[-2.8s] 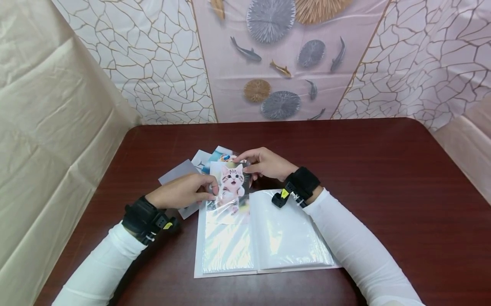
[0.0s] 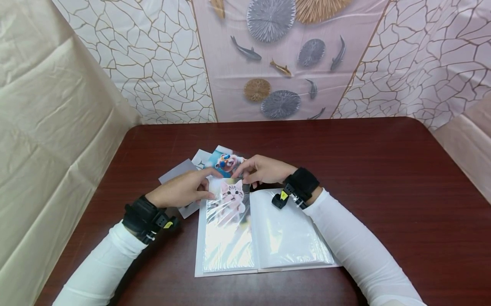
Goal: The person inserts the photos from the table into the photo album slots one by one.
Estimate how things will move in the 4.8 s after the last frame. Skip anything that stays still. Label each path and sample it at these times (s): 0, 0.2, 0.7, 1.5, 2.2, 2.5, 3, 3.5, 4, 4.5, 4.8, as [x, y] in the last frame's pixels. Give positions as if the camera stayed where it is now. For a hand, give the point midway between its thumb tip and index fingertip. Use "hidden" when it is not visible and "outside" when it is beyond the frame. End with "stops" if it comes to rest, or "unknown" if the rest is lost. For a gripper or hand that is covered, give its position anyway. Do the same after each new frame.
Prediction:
pink-and-white kitten photo: [229, 207] [229, 208] [229, 212] [229, 224] [229, 228] stops
photo of a hamster in sunglasses: [232, 166] [232, 166] [232, 166] [232, 166] [232, 166] [232, 166] [232, 166] [232, 166] [232, 166] [232, 166] [248, 172]
left hand: [225, 187] [225, 187] [225, 191] [225, 195] [224, 197] [225, 196] [223, 179] [218, 167] [217, 165] [220, 171] [222, 164]
right hand: [243, 180] [243, 180] [243, 182] [245, 189] [244, 188] [245, 189] [251, 192] [265, 194] [280, 194] [287, 194] [287, 193]

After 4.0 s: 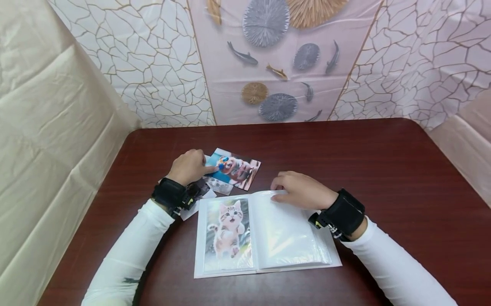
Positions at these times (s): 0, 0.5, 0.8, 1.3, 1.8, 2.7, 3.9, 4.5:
photo of a hamster in sunglasses: [233, 171] [233, 171] [237, 172] [238, 166] [243, 160] [250, 158] [253, 166] [258, 166]
left hand: [216, 167] [218, 173] [221, 166] [221, 159] [223, 155] [229, 159] [233, 162] [240, 155]
right hand: [277, 195] [284, 195] [285, 194] [282, 195] [280, 194] [286, 187] [283, 179] [282, 180]

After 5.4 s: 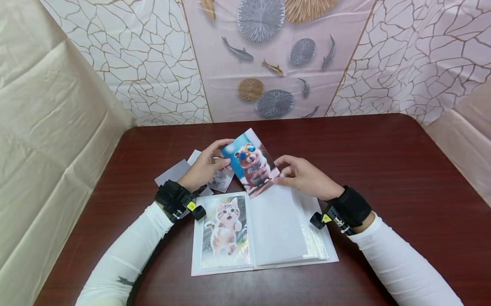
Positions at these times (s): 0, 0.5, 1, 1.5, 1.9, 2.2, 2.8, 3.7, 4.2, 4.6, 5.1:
photo of a hamster in sunglasses: [250, 163] [251, 165] [254, 167] [255, 168] [257, 170] [258, 171] [259, 174] [261, 177] [262, 181] [264, 184] [264, 186]
left hand: [235, 149] [237, 151] [240, 154] [243, 156] [245, 157] [246, 158] [247, 159] [249, 161] [250, 164] stops

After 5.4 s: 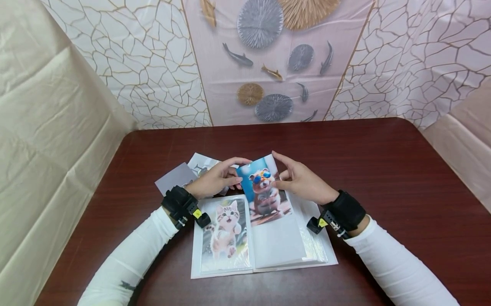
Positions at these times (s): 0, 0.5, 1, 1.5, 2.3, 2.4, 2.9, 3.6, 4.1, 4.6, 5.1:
photo of a hamster in sunglasses: [264, 190] [264, 192] [265, 195] [266, 196] [266, 198] [266, 198] [267, 201] [268, 205] [269, 208] [270, 210] [271, 214]
left hand: [251, 169] [251, 171] [252, 173] [252, 174] [252, 175] [252, 176] [253, 177] [254, 179] [255, 180] [256, 182] [257, 185]
right hand: [277, 168] [277, 168] [277, 169] [276, 171] [274, 171] [274, 171] [275, 173] [275, 175] [277, 177] stops

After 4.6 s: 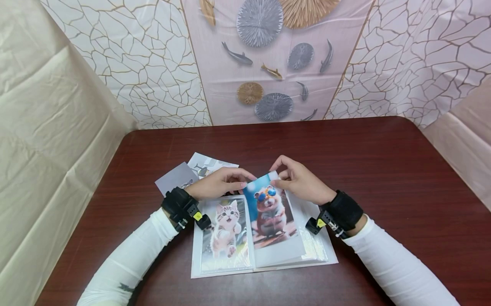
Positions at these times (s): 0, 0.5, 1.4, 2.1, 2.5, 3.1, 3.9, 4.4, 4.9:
photo of a hamster in sunglasses: [270, 210] [271, 213] [271, 218] [272, 222] [272, 224] [269, 222] [250, 221] hidden hidden
left hand: [256, 182] [257, 184] [258, 187] [258, 188] [258, 190] [261, 187] [251, 186] [241, 185] [224, 194]
right hand: [277, 177] [277, 179] [276, 181] [276, 182] [276, 182] [269, 176] [255, 192] [254, 208] [254, 210]

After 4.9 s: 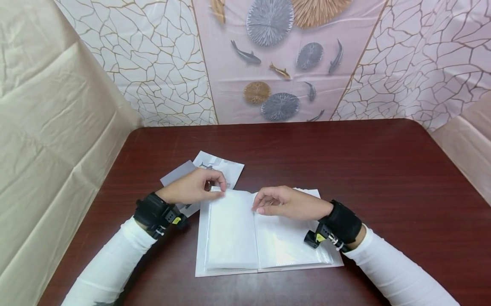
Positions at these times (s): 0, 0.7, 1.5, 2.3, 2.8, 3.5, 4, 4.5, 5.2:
gray cat photo: [186, 187] [186, 187] [186, 187] [188, 184] [183, 168] [203, 183] [223, 194] [229, 201] [236, 184]
left hand: [230, 194] [220, 194] [190, 174] [186, 160] [178, 144] [204, 155] [220, 164] [227, 168] [220, 168]
right hand: [260, 210] [261, 210] [263, 209] [263, 209] [262, 209] [258, 205] [252, 184] [248, 176] [256, 162]

